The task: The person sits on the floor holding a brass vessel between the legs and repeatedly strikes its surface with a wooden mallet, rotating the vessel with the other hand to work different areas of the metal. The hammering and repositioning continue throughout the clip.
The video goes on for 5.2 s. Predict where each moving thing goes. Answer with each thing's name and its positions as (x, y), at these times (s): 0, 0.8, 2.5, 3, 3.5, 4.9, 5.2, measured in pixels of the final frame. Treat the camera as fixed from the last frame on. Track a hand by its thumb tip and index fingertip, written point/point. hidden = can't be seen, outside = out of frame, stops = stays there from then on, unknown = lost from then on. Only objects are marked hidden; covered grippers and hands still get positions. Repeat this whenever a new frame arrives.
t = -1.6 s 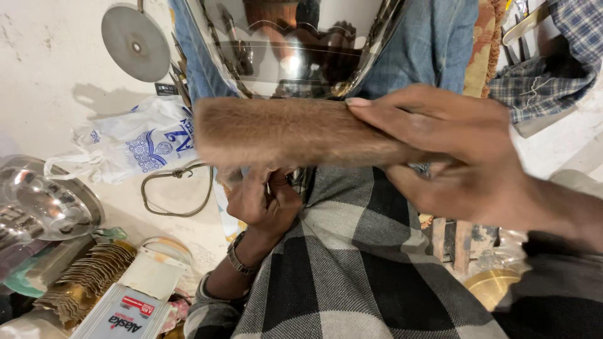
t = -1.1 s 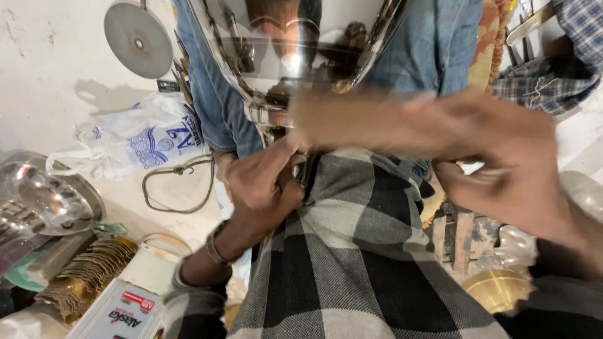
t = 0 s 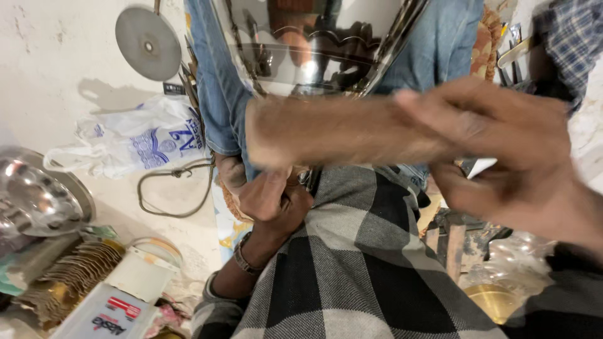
large shiny metal vase: (316, 52) (298, 32) hidden hidden hidden (326, 76) (326, 76)
wooden mallet stick: (367, 130) (481, 27) (460, 67) (420, 90) (439, 88) (374, 134) (383, 150)
left hand: (284, 178)/(285, 152) outside unknown
right hand: (433, 160)/(407, 127) (407, 79)/(423, 70) (406, 92)/(428, 63) (394, 91)/(381, 73) (398, 113)/(407, 95) (435, 166)/(436, 131) (472, 197)/(450, 161)

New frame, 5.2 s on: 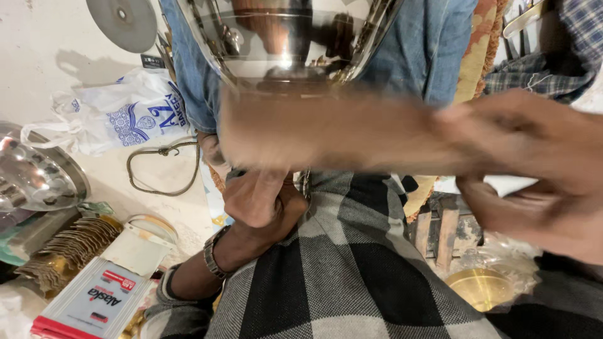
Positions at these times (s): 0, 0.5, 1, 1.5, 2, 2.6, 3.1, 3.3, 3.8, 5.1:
wooden mallet stick: (363, 132) (387, 129) (463, 95) (378, 148) (423, 157) (432, 75) (333, 74) (331, 82) (322, 137) (372, 134)
small metal chisel: (302, 153) (307, 155) (331, 146) (331, 156) (327, 155) (291, 153) (293, 154) (291, 153) hidden (326, 150)
left hand: (290, 183)/(284, 144) (303, 185)/(316, 129) (298, 188)/(330, 128) (290, 166)/(340, 142) (289, 169)/(332, 146) (278, 173)/(288, 133) (275, 161)/(283, 130) (273, 175)/(285, 131) (277, 180)/(287, 146) (292, 185)/(329, 137)
right hand: (459, 186)/(434, 146) (446, 169)/(443, 117) (425, 174)/(426, 135) (387, 190)/(400, 149) (410, 193)/(425, 165) (433, 146)/(413, 123) (398, 135)/(395, 79) (403, 146)/(401, 94) (412, 143)/(380, 122) (403, 170)/(403, 130)

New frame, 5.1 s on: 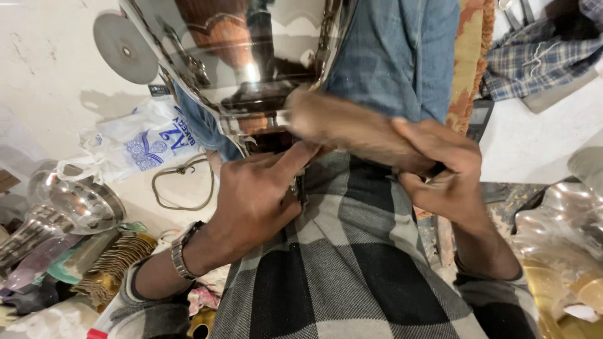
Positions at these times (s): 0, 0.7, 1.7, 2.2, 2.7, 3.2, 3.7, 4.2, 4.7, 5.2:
wooden mallet stick: (363, 132) (415, 84) (387, 168) (413, 91) (342, 116) (307, 106) (385, 100) (380, 130) (386, 70) (405, 41)
small metal chisel: (316, 153) (270, 159) (323, 158) (298, 153) (284, 158) (271, 162) (300, 150) (314, 152) (227, 142) (268, 152)
left hand: (288, 191)/(315, 141) (278, 156)/(288, 134) (265, 163)/(323, 141) (278, 183)/(296, 136) (272, 177)/(276, 138) (269, 162)/(261, 150) (282, 184)/(291, 143) (281, 178)/(307, 138) (251, 147)/(243, 146) (278, 172)/(276, 146)
right hand: (400, 165)/(393, 124) (399, 152)/(426, 105) (409, 196)/(418, 173) (421, 173)/(426, 141) (426, 144)/(409, 103) (398, 137)/(385, 96) (428, 144)/(413, 121) (435, 158)/(431, 146) (441, 124)/(425, 68) (378, 137)/(386, 112)

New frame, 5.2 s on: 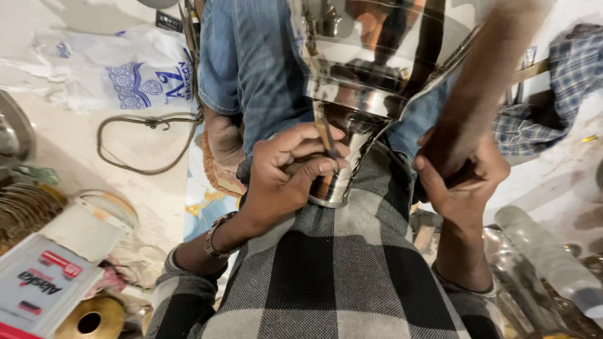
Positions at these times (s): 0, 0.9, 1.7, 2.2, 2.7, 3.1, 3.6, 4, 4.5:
wooden mallet stick: (481, 85) (450, 153) (418, 174) (486, 157) (465, 162) (434, 174) (492, 160) (479, 141) (540, 110)
small metal chisel: (326, 137) (377, 184) (345, 180) (360, 180) (350, 174) (346, 180) (353, 177) (339, 173) (353, 173)
left hand: (329, 159)/(336, 133) (322, 183)/(377, 166) (319, 197)/(353, 163) (312, 188)/(361, 164) (312, 191)/(347, 162) (320, 192)/(345, 168) (311, 179)/(349, 165) (310, 189)/(337, 158) (317, 184)/(357, 156)
right hand: (420, 155)/(436, 136) (435, 198)/(463, 158) (470, 214)/(470, 174) (469, 208)/(487, 169) (483, 213)/(479, 175) (491, 210)/(492, 162) (488, 211)/(497, 170) (497, 205)/(485, 145) (512, 195)/(511, 147)

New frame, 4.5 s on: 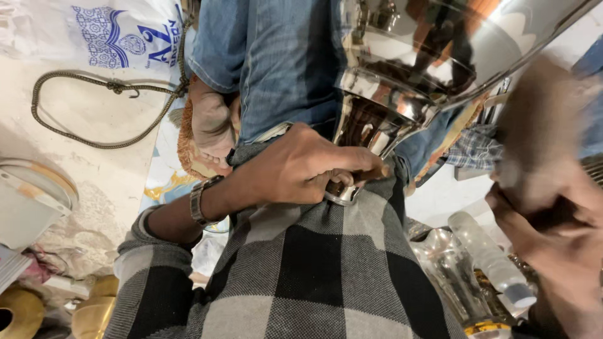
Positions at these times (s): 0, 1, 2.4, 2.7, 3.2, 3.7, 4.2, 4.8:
wooden mallet stick: (537, 137) (477, 140) (492, 115) (460, 133) (511, 43) outside (542, 116) (466, 115)
small metal chisel: (369, 174) (360, 160) (356, 156) (350, 157) (340, 155) (311, 93) (390, 73) (407, 116)
left hand: (331, 182)/(374, 158) (323, 172)/(359, 158) (334, 157)/(359, 152) (333, 160)/(354, 155) (327, 161)/(345, 151) (321, 113)/(327, 92) (389, 105)/(404, 69) (382, 121)/(412, 99)
right hand: (499, 207)/(510, 165) (524, 202)/(521, 156) (541, 172)/(533, 131) (537, 170)/(517, 135) (526, 159)/(487, 111) (540, 165)/(574, 102) (449, 164)/(491, 119) (419, 159)/(436, 146)

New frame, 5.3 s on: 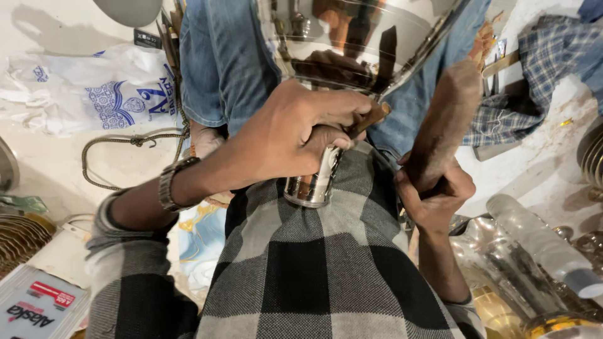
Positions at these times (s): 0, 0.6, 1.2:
wooden mallet stick: (443, 130) (406, 158) (470, 144)
small metal chisel: (367, 121) (366, 152) (362, 149)
left hand: (332, 131)/(373, 100) (315, 148)/(369, 136) (315, 150)/(363, 138)
right hand: (403, 171)/(412, 164) (389, 183)/(399, 178) (425, 187)/(429, 184)

